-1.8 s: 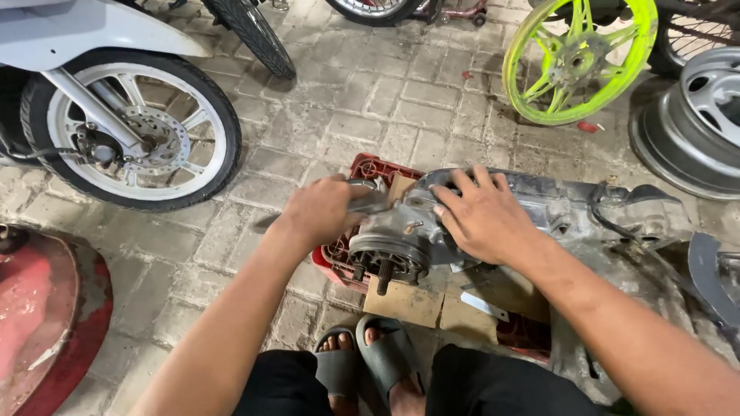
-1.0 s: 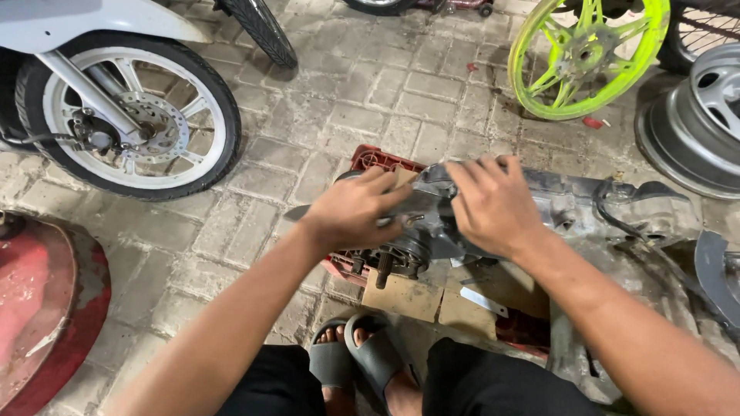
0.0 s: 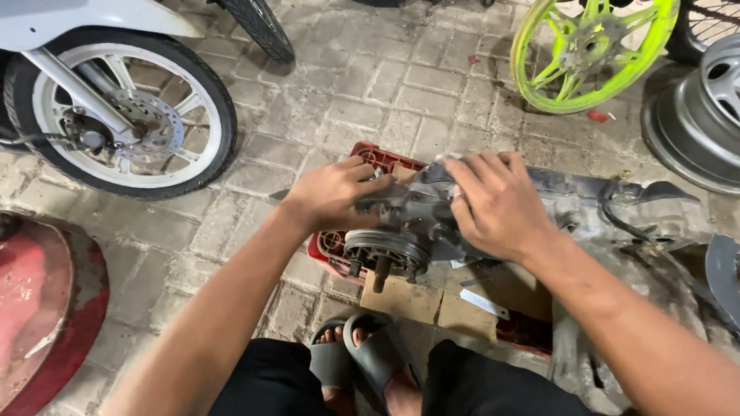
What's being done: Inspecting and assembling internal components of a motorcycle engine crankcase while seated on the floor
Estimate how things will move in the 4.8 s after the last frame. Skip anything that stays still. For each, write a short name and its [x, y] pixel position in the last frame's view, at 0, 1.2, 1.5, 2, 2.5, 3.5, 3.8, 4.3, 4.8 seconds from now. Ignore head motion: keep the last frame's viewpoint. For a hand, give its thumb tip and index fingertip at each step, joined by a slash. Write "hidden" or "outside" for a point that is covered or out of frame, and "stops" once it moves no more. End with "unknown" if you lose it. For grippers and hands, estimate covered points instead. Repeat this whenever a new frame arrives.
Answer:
dark grey sandpaper strip: [376, 202] [377, 210] [412, 212] [414, 202] [415, 205] [391, 200] [413, 209] [417, 210] [420, 210]
left hand: [379, 209]/[388, 182] [388, 215]/[390, 189] [415, 222]/[414, 195] [418, 220]/[416, 188] [420, 227]/[418, 190] [392, 216]/[397, 188] [415, 223]/[418, 195] [415, 222]/[426, 196] [418, 221]/[428, 193]
right hand: [460, 190]/[442, 160] [446, 197]/[429, 169] [443, 198]/[433, 172] [452, 204]/[435, 174] [454, 204]/[431, 170] [460, 200]/[434, 170] [464, 199]/[437, 171] stops

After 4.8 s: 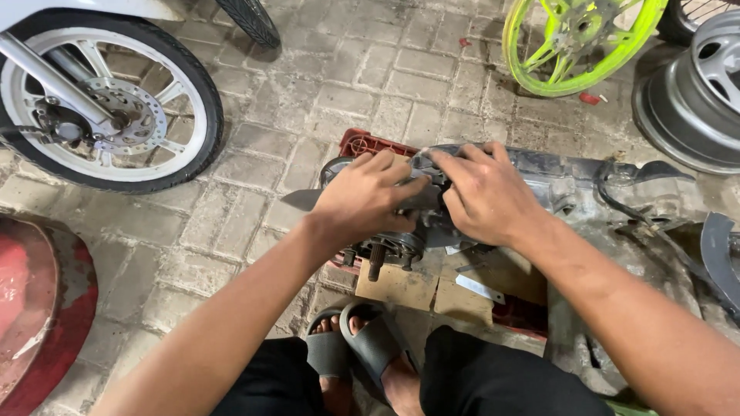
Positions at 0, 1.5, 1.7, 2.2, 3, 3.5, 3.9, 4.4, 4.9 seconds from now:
dark grey sandpaper strip: [416, 200] [377, 193] [413, 198] [392, 196] [370, 191] [306, 283] [320, 287] [311, 289] [315, 293]
left hand: [414, 210]/[424, 182] [379, 205]/[388, 176] [413, 207]/[422, 179] [394, 205]/[405, 172] [371, 207]/[373, 178] [378, 220]/[353, 203] [365, 217]/[343, 213] [366, 228]/[336, 224] [388, 243]/[365, 224]

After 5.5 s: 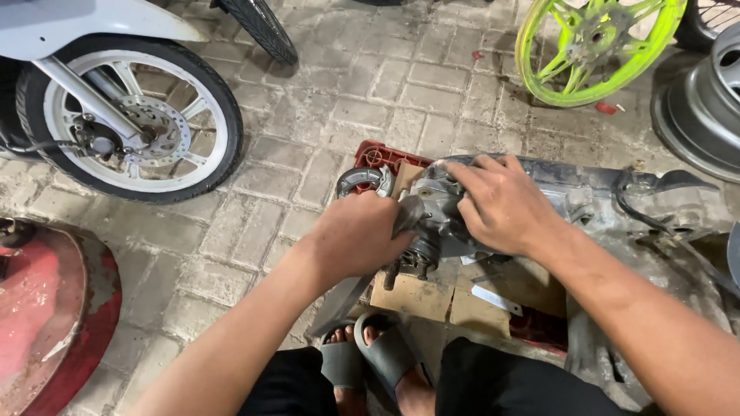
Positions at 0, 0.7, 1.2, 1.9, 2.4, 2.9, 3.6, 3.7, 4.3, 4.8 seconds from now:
dark grey sandpaper strip: [346, 295] [353, 303] [359, 299] [375, 296] [385, 293] [383, 276] [374, 283] [366, 289] [418, 201] [398, 227]
left hand: [404, 239]/[384, 227] [414, 237]/[390, 230] [436, 224]/[412, 207] [423, 230]/[399, 226] [431, 226]/[402, 218] [438, 218]/[409, 215] [427, 219]/[405, 212] [432, 227]/[412, 216] [418, 219]/[405, 200] [398, 243]/[385, 229]

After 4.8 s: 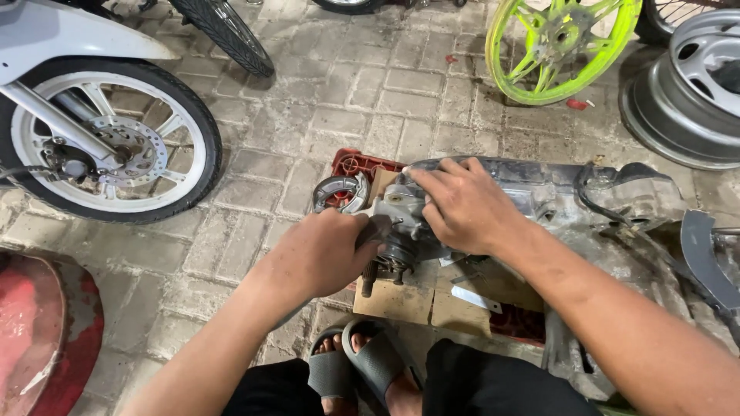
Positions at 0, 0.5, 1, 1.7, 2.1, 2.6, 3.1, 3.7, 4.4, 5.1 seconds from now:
dark grey sandpaper strip: [370, 235] [364, 218] [358, 207] [338, 209] [357, 206] [362, 209] [365, 202] [364, 204] [341, 208] [367, 217]
left hand: [370, 250]/[358, 237] [366, 240]/[353, 227] [350, 221]/[361, 197] [325, 225]/[339, 196] [343, 218]/[357, 188] [351, 212]/[365, 181] [343, 209]/[354, 184] [343, 211]/[349, 188] [323, 219]/[334, 205] [338, 224]/[346, 216]

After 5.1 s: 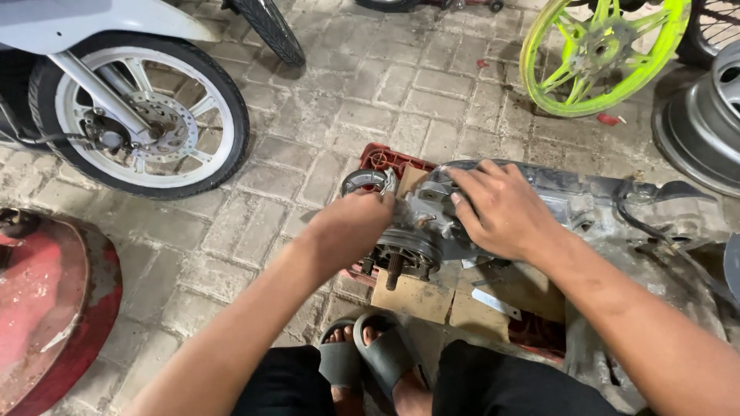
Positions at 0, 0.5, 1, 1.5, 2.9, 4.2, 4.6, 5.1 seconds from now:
dark grey sandpaper strip: [395, 211] [413, 218] [405, 216] [315, 208] [331, 193] [380, 181] [376, 188] [356, 163]
left hand: [366, 215]/[374, 208] [390, 225]/[398, 205] [381, 218]/[390, 200] [381, 219]/[388, 202] [366, 211]/[384, 201] [418, 228]/[439, 233] [411, 226]/[434, 229] [393, 204]/[410, 192]
right hand: [459, 196]/[451, 174] [460, 196]/[452, 177] [456, 194]/[448, 174] [459, 195]/[451, 174] [468, 185]/[452, 171] [469, 185]/[451, 170] [468, 186]/[450, 169] [463, 184]/[451, 170]

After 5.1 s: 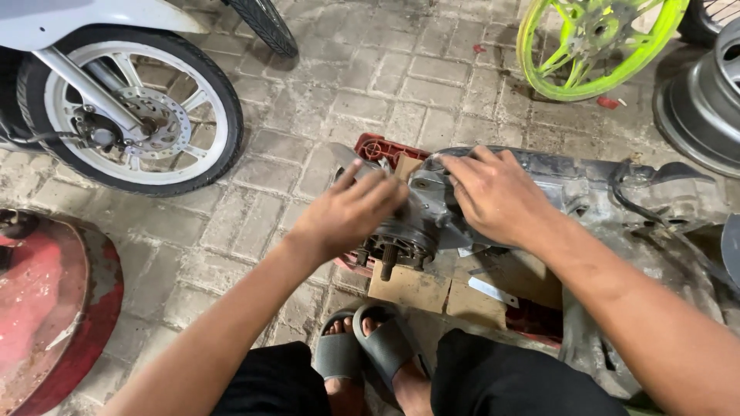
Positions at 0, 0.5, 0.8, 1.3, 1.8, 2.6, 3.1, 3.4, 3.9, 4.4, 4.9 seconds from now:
dark grey sandpaper strip: [346, 158] [322, 155] [360, 178] [392, 202] [362, 195] [375, 190] [375, 193] [381, 192] [380, 195] [376, 199] [366, 198]
left hand: [384, 199]/[402, 186] [356, 190]/[381, 175] [380, 220]/[409, 209] [387, 220]/[395, 193] [351, 206]/[362, 176] [361, 202]/[367, 177] [360, 205]/[369, 180] [367, 210]/[373, 183] [365, 209]/[369, 182] [365, 213]/[365, 190] [361, 213]/[353, 196]

